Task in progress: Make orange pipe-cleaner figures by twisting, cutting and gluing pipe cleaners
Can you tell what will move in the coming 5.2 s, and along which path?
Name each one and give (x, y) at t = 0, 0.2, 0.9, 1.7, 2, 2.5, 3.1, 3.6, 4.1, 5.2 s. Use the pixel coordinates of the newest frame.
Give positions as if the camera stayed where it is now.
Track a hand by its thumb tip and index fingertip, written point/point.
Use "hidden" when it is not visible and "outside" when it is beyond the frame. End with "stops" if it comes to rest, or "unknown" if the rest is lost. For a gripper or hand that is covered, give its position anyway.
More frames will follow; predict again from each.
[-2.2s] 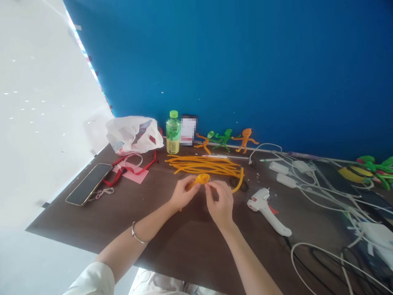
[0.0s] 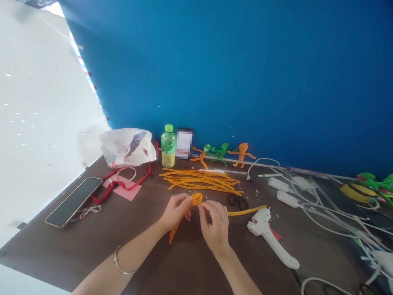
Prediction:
left hand: (191, 197)/(193, 206) (193, 198)/(195, 206) (193, 197)/(193, 208) (192, 197)/(196, 205) (191, 196)/(197, 201) stops

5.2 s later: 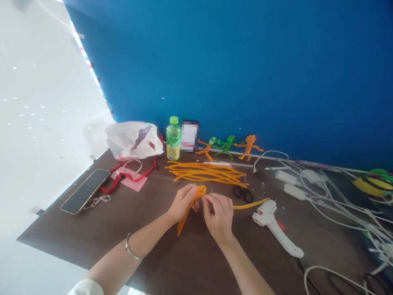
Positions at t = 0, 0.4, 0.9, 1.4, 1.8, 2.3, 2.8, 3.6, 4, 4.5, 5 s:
orange pipe-cleaner figure with coiled head and loose strands: (201, 191) (201, 191) (202, 191) (202, 191) (202, 189) (202, 186) (202, 188) (200, 187) (195, 186) (196, 197) (203, 207)
left hand: (197, 189)/(202, 192) (200, 190)/(202, 193) (199, 190)/(202, 194) (198, 190)/(203, 192) (201, 192)/(201, 198) (197, 186)/(202, 197) (197, 185)/(196, 202) (195, 182)/(192, 202) (190, 180)/(198, 196) (191, 190)/(198, 208) (200, 204)/(204, 218)
right hand: (206, 199)/(204, 197) (205, 199)/(204, 197) (205, 199)/(203, 198) (205, 199)/(204, 197) (207, 197)/(206, 194) (211, 195)/(209, 192) (211, 196)/(209, 194) (209, 197)/(208, 195) (213, 197)/(211, 195) (212, 197)/(211, 199) (209, 188)/(210, 190)

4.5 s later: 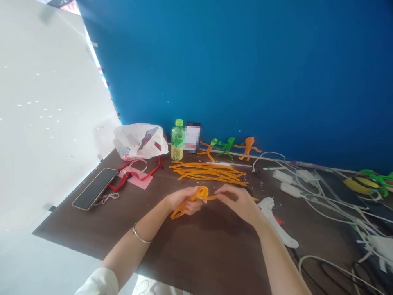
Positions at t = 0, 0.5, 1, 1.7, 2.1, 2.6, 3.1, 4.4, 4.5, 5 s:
orange pipe-cleaner figure with coiled head and loose strands: (202, 193) (209, 202) (206, 191) (198, 178) (198, 180) (199, 177) (198, 178) (199, 181) stops
left hand: (197, 187)/(204, 203) (206, 199)/(210, 211) (206, 186)/(207, 195) (199, 181)/(198, 185) (201, 185)/(197, 186) (199, 180)/(200, 183) (194, 176)/(198, 186) (197, 177)/(201, 179) (197, 177)/(201, 177) (196, 176)/(199, 181)
right hand: (216, 194)/(215, 196) (214, 184)/(214, 187) (207, 182)/(207, 189) (208, 185)/(201, 183) (211, 184)/(205, 185) (213, 185)/(201, 183) (215, 187)/(201, 182) (209, 186)/(203, 187) stops

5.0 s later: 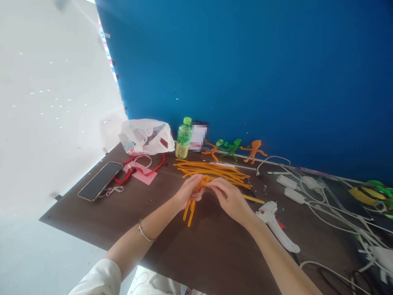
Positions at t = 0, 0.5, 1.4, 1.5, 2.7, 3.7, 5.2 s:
orange pipe-cleaner figure with coiled head and loose strands: (204, 181) (203, 182) (201, 183) (201, 183) (206, 184) (205, 189) (207, 178)
left hand: (202, 176)/(205, 180) (201, 175)/(204, 184) (199, 175)/(205, 183) (199, 174)/(205, 182) (204, 180)/(209, 182) (205, 183)/(207, 186) (208, 181)/(209, 173)
right hand: (215, 187)/(206, 187) (212, 188)/(205, 186) (212, 184)/(210, 185) (213, 184)/(211, 185) (210, 188)/(211, 188) (214, 190)/(212, 193) (217, 188)/(211, 184)

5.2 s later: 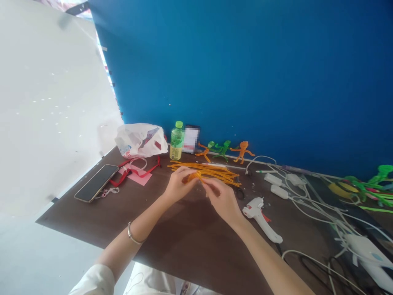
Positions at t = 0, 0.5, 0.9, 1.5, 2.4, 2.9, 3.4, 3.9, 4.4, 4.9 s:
orange pipe-cleaner figure with coiled head and loose strands: (196, 176) (197, 177) (197, 180) (196, 184) (196, 186) (198, 181) (199, 179) (197, 184) (197, 190) (197, 184)
left hand: (197, 178)/(199, 171) (197, 175)/(199, 172) (198, 174)/(200, 176) (195, 176)/(198, 179) (202, 191)/(205, 183) (202, 186)/(204, 179) (201, 179)/(203, 177) (199, 179)/(202, 180) (196, 186)/(203, 186) (196, 176)/(200, 181)
right hand: (205, 184)/(200, 181) (206, 181)/(202, 180) (208, 183)/(201, 181) (206, 182)/(204, 184) (206, 182)/(205, 187) (208, 186)/(200, 182) (210, 189)/(201, 181) (208, 191)/(202, 186) (205, 186)/(205, 189) (203, 185)/(203, 188)

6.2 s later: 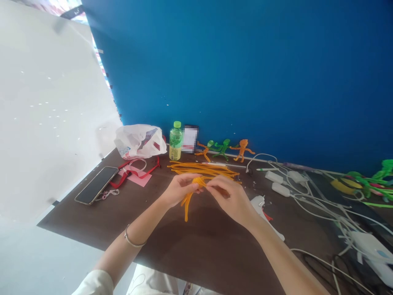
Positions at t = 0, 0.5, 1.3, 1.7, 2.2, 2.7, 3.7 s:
orange pipe-cleaner figure with coiled head and loose strands: (198, 183) (197, 188) (198, 188) (199, 190) stops
left hand: (198, 185)/(202, 176) (194, 187)/(200, 182) (195, 185)/(198, 183) (197, 185)/(198, 188) (198, 192)/(199, 185) (200, 196)/(204, 185) (199, 197)/(205, 188)
right hand: (209, 187)/(205, 190) (206, 186)/(206, 189) (203, 189)/(201, 187) (203, 191)/(202, 188) (203, 193)/(203, 191) (203, 194)/(201, 190) (204, 197)/(200, 191)

